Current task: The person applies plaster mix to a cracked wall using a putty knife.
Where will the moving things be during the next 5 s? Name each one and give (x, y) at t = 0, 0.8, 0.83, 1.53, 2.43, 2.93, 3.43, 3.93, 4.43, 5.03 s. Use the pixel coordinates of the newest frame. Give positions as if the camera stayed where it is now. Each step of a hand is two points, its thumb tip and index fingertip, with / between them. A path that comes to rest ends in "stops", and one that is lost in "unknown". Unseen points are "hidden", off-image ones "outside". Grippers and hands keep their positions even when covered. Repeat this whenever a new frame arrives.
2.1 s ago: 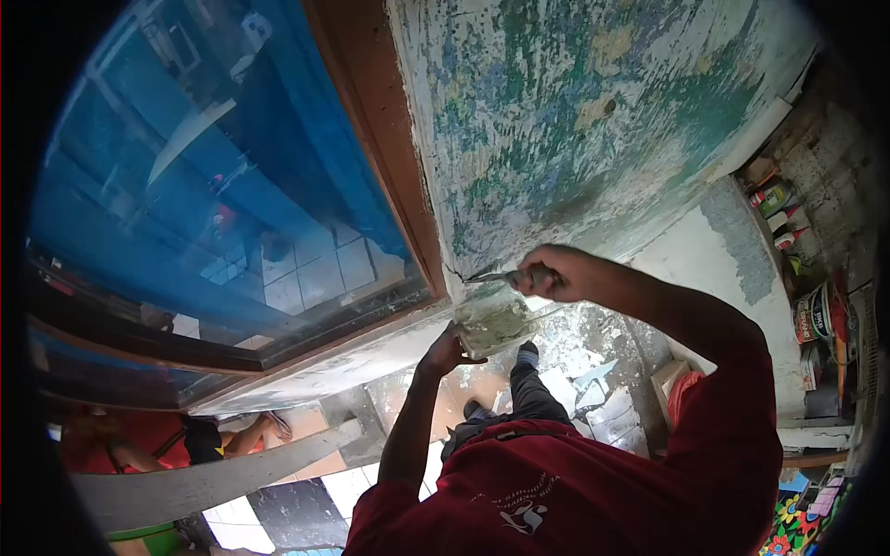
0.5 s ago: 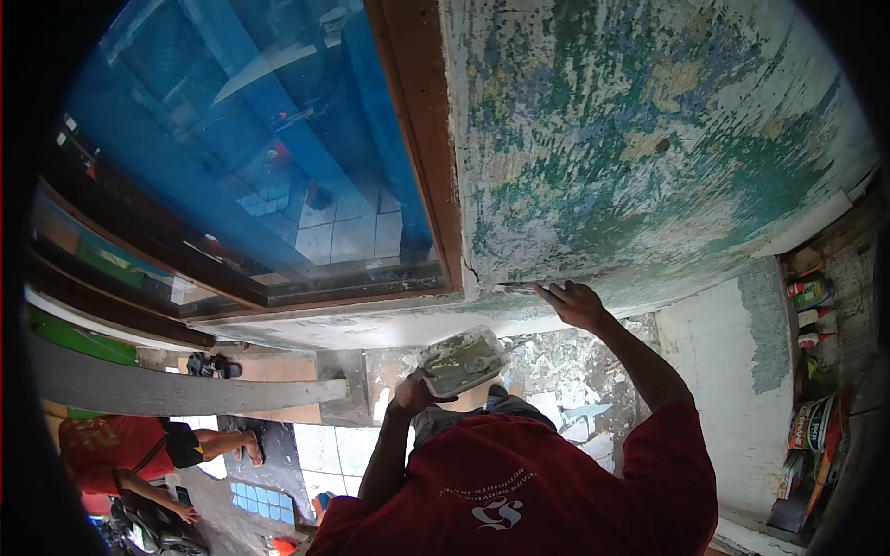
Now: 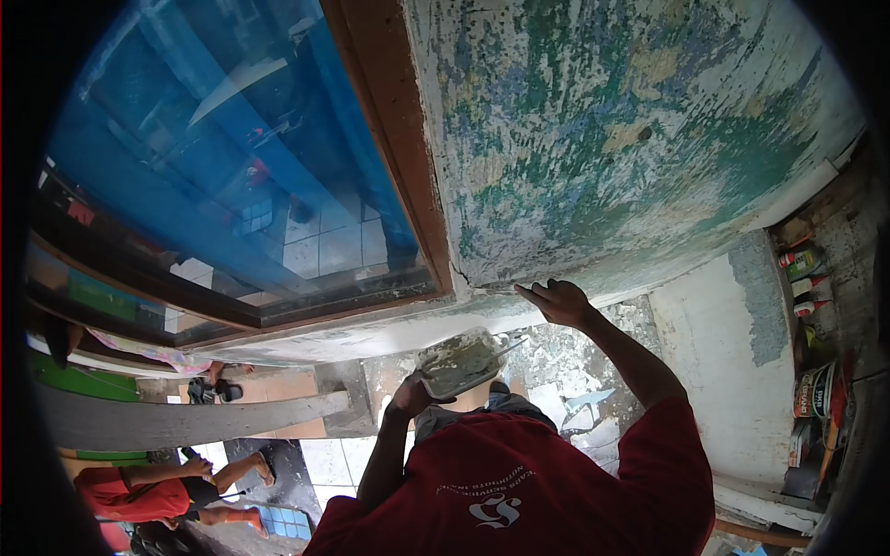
metal putty knife: (509, 286) (507, 295) (507, 292) (509, 292) (509, 291) (510, 301) (507, 284) (514, 296) (530, 299) (522, 348)
clear plastic tub of plaster mix: (460, 363) (463, 366) (463, 366) (461, 373) (463, 372) (467, 368) (468, 366) (472, 365) (472, 365) (487, 348)
left hand: (424, 376)/(441, 360) (432, 372)/(449, 361) (432, 372)/(449, 362) (431, 382)/(446, 366) (428, 390)/(447, 365) (430, 383)/(448, 366) (439, 377)/(454, 362) (433, 381)/(454, 363) (435, 383)/(455, 363) (465, 390)/(464, 348)
right hand: (544, 303)/(520, 288) (541, 310)/(516, 294) (538, 307)/(513, 291) (541, 309)/(516, 291) (543, 306)/(519, 288) (544, 310)/(515, 296) (541, 297)/(515, 285) (549, 304)/(522, 291) (564, 313)/(544, 295) (567, 370)/(553, 356)

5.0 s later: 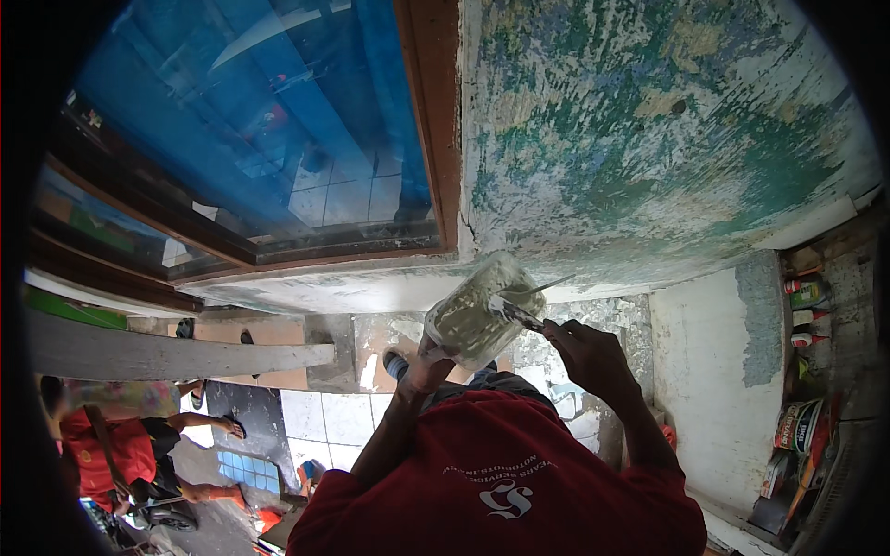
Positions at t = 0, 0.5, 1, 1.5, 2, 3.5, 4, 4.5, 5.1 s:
metal putty knife: (520, 316) (523, 312) (518, 311) (514, 319) (509, 328) (510, 283) (504, 271) (504, 259) (509, 254)
clear plastic tub of plaster mix: (484, 311) (484, 313) (484, 310) (481, 316) (485, 317) (481, 305) (489, 296) (491, 292) (494, 290)
left hand: (455, 351)/(460, 309) (465, 359)/(449, 307) (462, 353)/(444, 302) (457, 359)/(442, 303) (463, 357)/(452, 305) (453, 304)/(467, 286) (458, 289)/(475, 284) (462, 285)/(481, 281) (463, 285)/(483, 283)
right hand: (564, 346)/(551, 329) (563, 338)/(550, 314) (561, 337)/(549, 310) (552, 346)/(540, 319) (539, 352)/(532, 334) (517, 301)/(517, 307) (508, 281)/(512, 292) (508, 260)/(513, 270) (513, 251)/(517, 258)

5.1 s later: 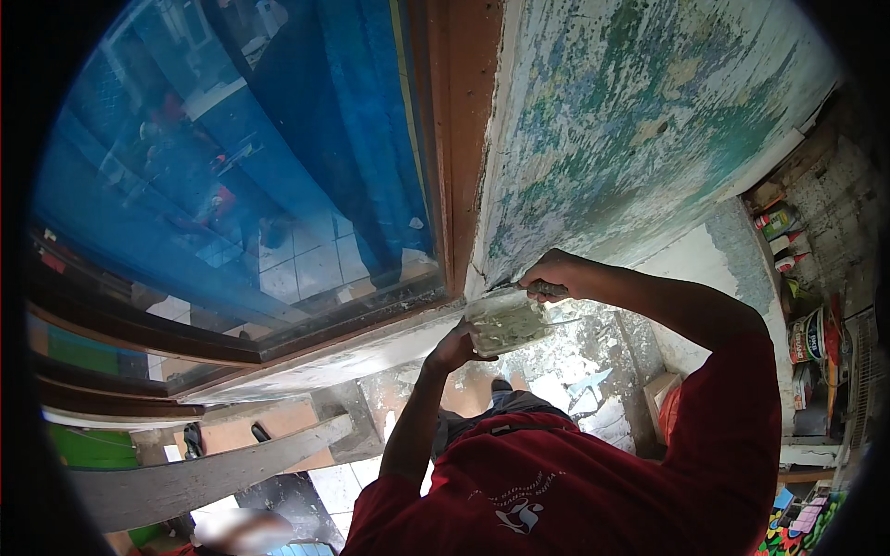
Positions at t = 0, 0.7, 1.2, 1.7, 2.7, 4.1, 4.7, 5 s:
metal putty knife: (517, 286) (529, 292) (513, 296) (512, 285) (527, 309) (514, 289) (535, 302) (532, 317)
right hand: (521, 282)/(526, 288) (535, 295)/(540, 301) (514, 302)/(523, 309) (513, 285)/(520, 285) (529, 311)/(535, 316) (513, 293)/(521, 300) (544, 311)/(547, 316) (545, 332)/(550, 331)

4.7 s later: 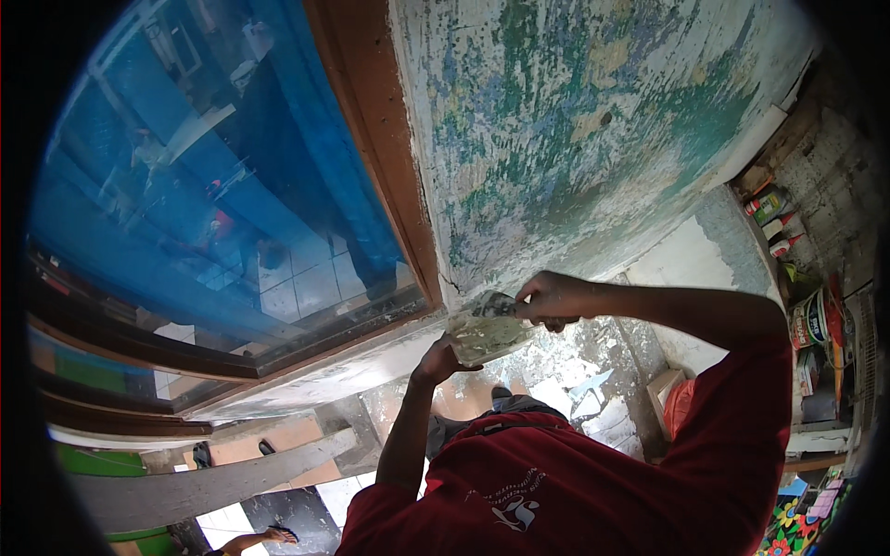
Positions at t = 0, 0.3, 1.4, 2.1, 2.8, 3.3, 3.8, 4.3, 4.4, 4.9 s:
metal putty knife: (508, 307) (510, 322) (491, 282) (490, 286) (498, 292) (501, 297) (510, 287) (515, 295) (504, 305) (477, 303)
left hand: (456, 333)/(475, 328) (450, 335)/(469, 329) (451, 345)/(471, 327) (453, 349)/(470, 331) (453, 344)/(469, 335) (452, 345)/(469, 333) (454, 353)/(470, 333) (449, 373)/(467, 339) (457, 349)/(469, 332) (461, 347)/(470, 337)
right hand: (515, 316)/(521, 320) (524, 337)/(530, 336) (509, 289)/(512, 280) (506, 293)/(514, 288) (520, 296)/(525, 290) (516, 299)/(522, 293) (526, 289)/(530, 282) (528, 298)/(530, 290) (528, 306)/(517, 296) (503, 307)/(497, 307)

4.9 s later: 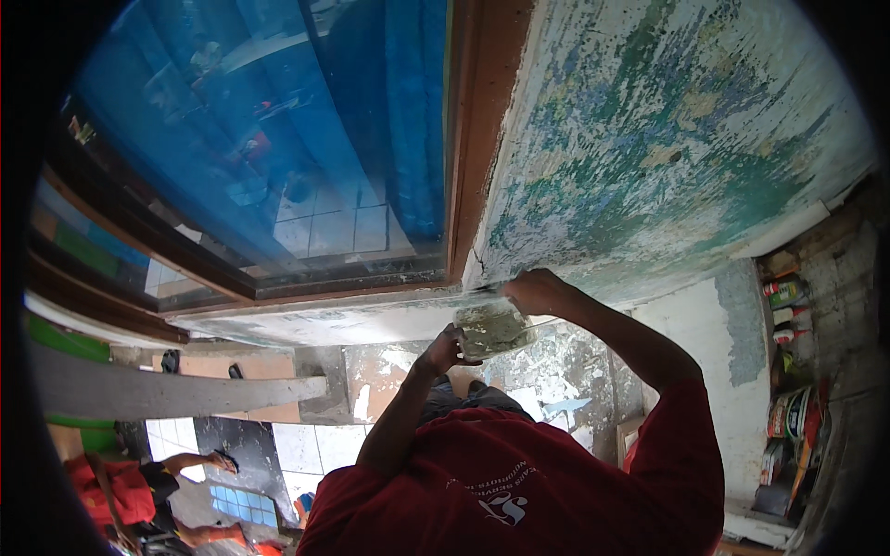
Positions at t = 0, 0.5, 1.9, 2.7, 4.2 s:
metal putty knife: (494, 289) (502, 269) (516, 335) (507, 358) (507, 350)
left hand: (465, 327)/(475, 320) (471, 333)/(482, 325) (469, 349)/(479, 315) (464, 369)/(464, 326) (470, 360)/(467, 320)
right hand: (517, 301)/(511, 299) (530, 280)/(526, 279) (543, 361)/(541, 350) (528, 379)/(528, 379) (521, 375)/(516, 373)

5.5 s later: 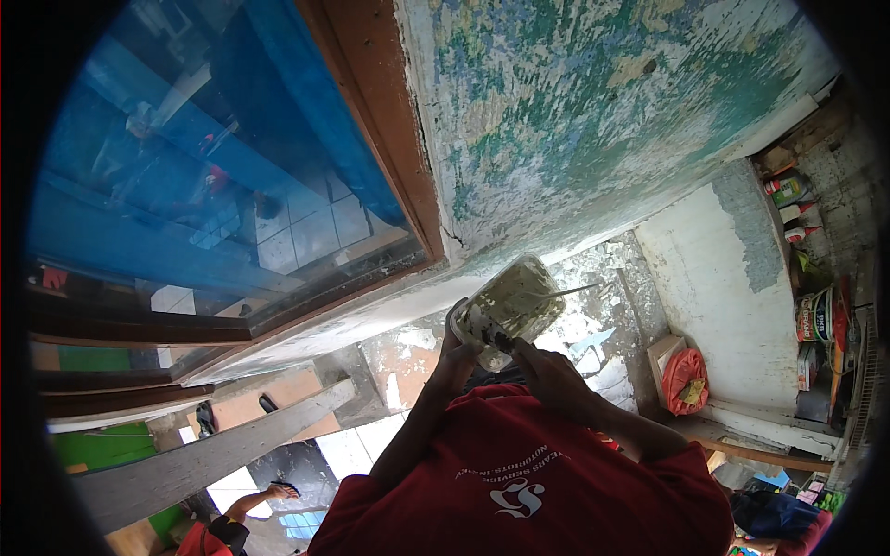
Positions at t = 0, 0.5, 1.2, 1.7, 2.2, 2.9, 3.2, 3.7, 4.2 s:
metal putty knife: (489, 332) (491, 337) (501, 296) (490, 285) (489, 280) (495, 260) (496, 277) (490, 264) (506, 248)
clear plastic tub of plaster mix: (508, 310) (498, 314) (475, 317) (470, 319) (469, 313) (481, 293) (481, 291) (474, 291) (490, 286)
left hand: (481, 346)/(473, 300) (476, 345)/(468, 306) (461, 333)/(469, 299) (460, 326)/(471, 302) (460, 322)/(476, 299) (465, 292)/(482, 286) stops
right hand: (521, 358)/(518, 353) (518, 357)/(512, 347) (517, 309)/(507, 310) (498, 293)/(495, 296) (497, 287)/(495, 292) (503, 257)/(504, 259) (503, 283)/(502, 287) (492, 261)/(493, 263) (507, 231)/(508, 231)

